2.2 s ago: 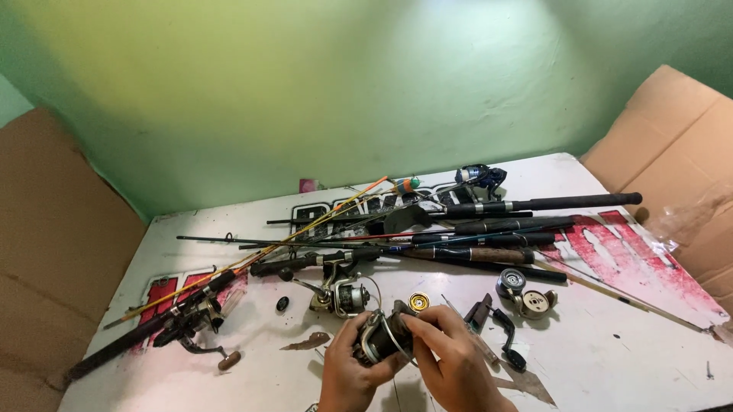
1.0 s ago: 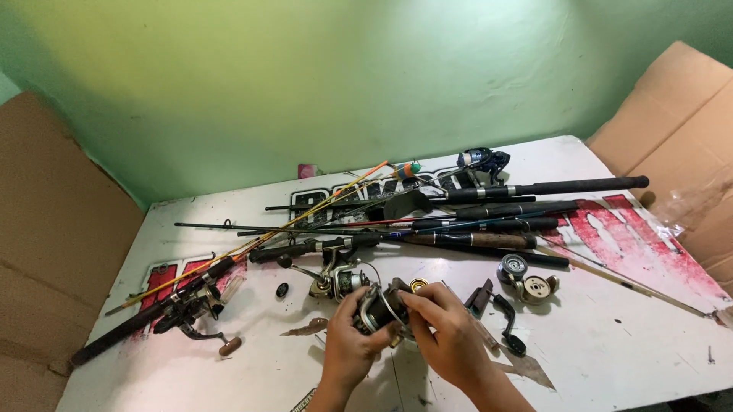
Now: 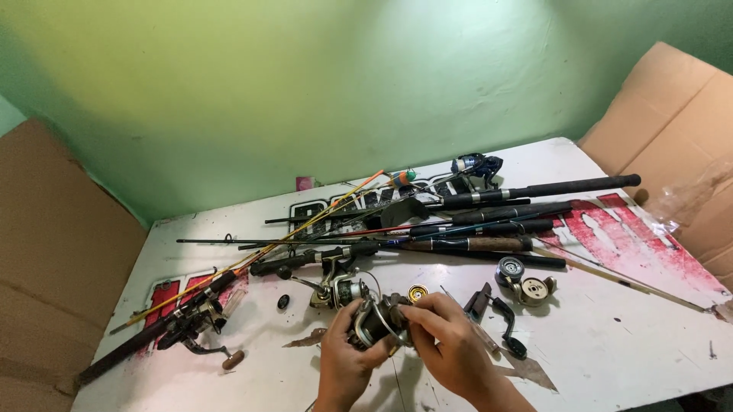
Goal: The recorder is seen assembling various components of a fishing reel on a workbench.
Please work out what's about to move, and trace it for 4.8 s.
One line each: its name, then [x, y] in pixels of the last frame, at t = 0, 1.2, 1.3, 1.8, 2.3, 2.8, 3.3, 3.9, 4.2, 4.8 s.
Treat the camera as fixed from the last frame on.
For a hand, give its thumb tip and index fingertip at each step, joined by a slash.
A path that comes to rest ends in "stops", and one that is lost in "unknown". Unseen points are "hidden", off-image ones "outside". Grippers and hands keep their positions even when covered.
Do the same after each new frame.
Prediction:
black and silver spinning reel: [378, 323] [381, 329] [380, 327] [382, 334] [383, 333] [388, 334] [378, 325] stops
left hand: [393, 342]/[369, 306] [398, 349]/[380, 312] [395, 346]/[375, 309] [400, 354]/[380, 313] [399, 355]/[379, 310] [402, 354]/[388, 311] [394, 344]/[368, 306] [387, 349]/[371, 309] [391, 350]/[372, 309] [380, 345]/[371, 305]
right hand: [413, 325]/[400, 313] [415, 331]/[404, 316] [410, 339]/[403, 320] [414, 328]/[401, 310] [418, 327]/[403, 310] [421, 326]/[410, 309] [409, 335]/[402, 319] [416, 319]/[404, 317] stops

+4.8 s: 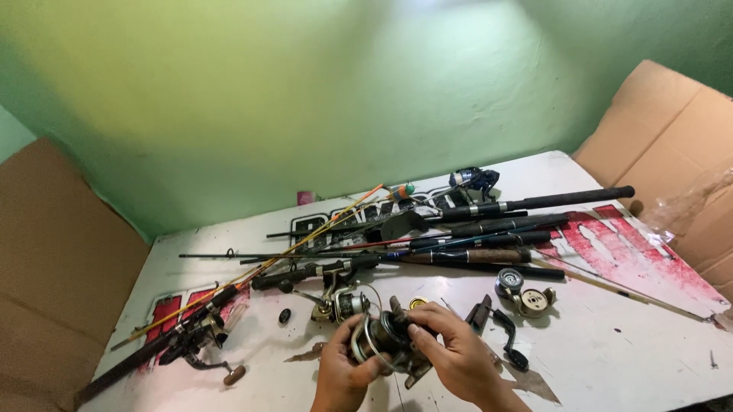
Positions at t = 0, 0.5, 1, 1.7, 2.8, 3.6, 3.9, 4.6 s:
right hand: [414, 331]/[399, 323] [418, 337]/[403, 326] [416, 340]/[405, 332] [408, 353]/[406, 341] [409, 351]/[405, 343] [409, 354]/[404, 346] [408, 351]/[406, 343] [412, 344]/[407, 335]

